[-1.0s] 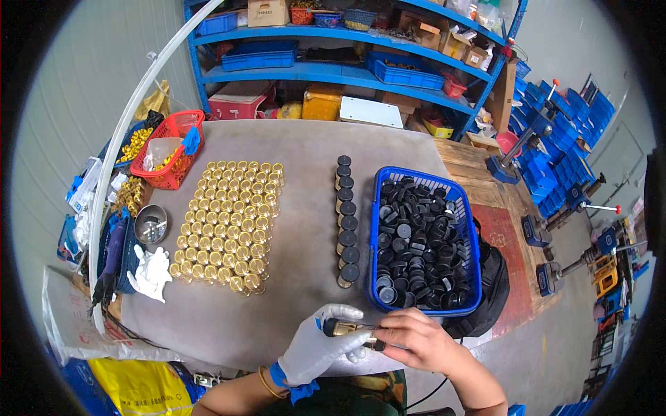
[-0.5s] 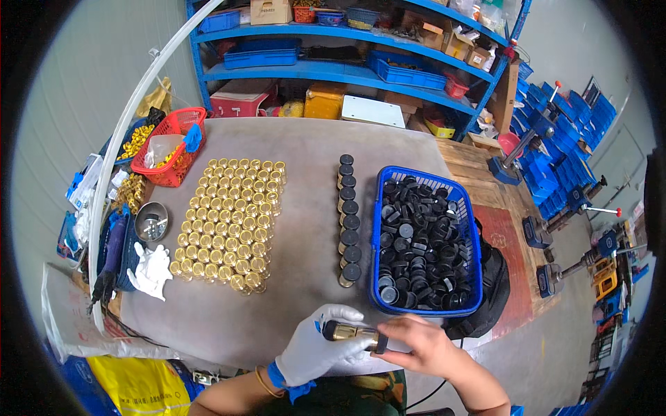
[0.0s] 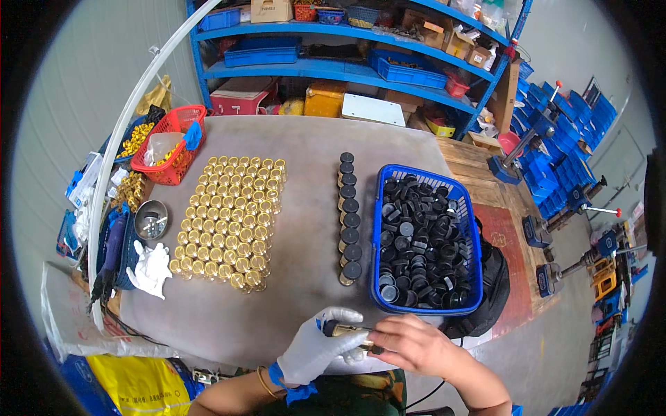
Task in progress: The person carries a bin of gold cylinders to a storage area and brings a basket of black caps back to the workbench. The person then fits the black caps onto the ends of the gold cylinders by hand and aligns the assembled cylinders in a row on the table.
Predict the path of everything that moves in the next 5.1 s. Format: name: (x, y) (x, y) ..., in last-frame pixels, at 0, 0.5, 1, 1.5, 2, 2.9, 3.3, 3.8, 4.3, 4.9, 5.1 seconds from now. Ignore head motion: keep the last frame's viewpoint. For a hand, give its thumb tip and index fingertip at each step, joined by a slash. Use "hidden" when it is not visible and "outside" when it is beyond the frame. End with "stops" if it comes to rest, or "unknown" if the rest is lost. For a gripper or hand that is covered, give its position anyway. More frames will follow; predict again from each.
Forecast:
gold cylinder: (352, 334) (359, 344) (345, 295) stops
black cap: (377, 346) (386, 345) (348, 289) stops
gold cylinder: (253, 279) (253, 279) (253, 279) (270, 295) (290, 312) (339, 336) (351, 343) (357, 332) (354, 331) stops
black cap: hidden hidden hidden (404, 297) (342, 327) (366, 343) (378, 348) (358, 323) (329, 329) (330, 332) (328, 326)
black cap: hidden hidden hidden hidden hidden hidden hidden (400, 289) (379, 332) (380, 335) (376, 339)
left hand: (366, 338)/(355, 320) (372, 356)/(359, 325) (351, 300)/(334, 258) (268, 288)/(250, 250) (299, 321)/(286, 301) (353, 342)/(347, 332) (362, 353)/(357, 335) (366, 343)/(354, 306) (364, 337)/(351, 319) stops
right hand: (374, 361)/(372, 334) (376, 346)/(385, 347) (407, 286)/(411, 278) (402, 299)/(397, 278) (342, 341)/(334, 311) (363, 354)/(365, 331) (373, 356)/(382, 338) (394, 291)/(397, 280) (378, 348)/(371, 314) (374, 349)/(375, 324) (375, 351)/(378, 328)

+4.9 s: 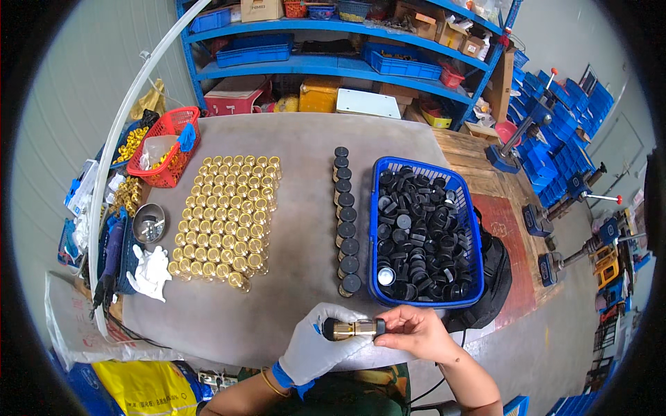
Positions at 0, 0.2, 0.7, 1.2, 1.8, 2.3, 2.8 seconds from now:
gold cylinder: (354, 329) (350, 328) (350, 332) (354, 338) (316, 163) (327, 164) (327, 164)
black cap: (329, 329) (327, 323) (328, 327) (328, 337) (317, 157) (328, 153) (328, 153)
black cap with pale inside: (386, 277) (386, 277) (386, 277) (386, 277) (386, 277) (385, 274) (407, 273)
left hand: (367, 335)/(351, 319) (363, 334)/(349, 320) (363, 338)/(349, 321) (367, 350)/(360, 327) (323, 172)/(316, 148) (319, 165)/(312, 138) (270, 292)/(268, 256)
right hand: (375, 345)/(374, 319) (376, 347)/(377, 323) (376, 356)/(372, 328) (370, 341)/(382, 336) (390, 296)/(391, 271) (398, 293)/(387, 273) (397, 294)/(413, 264)

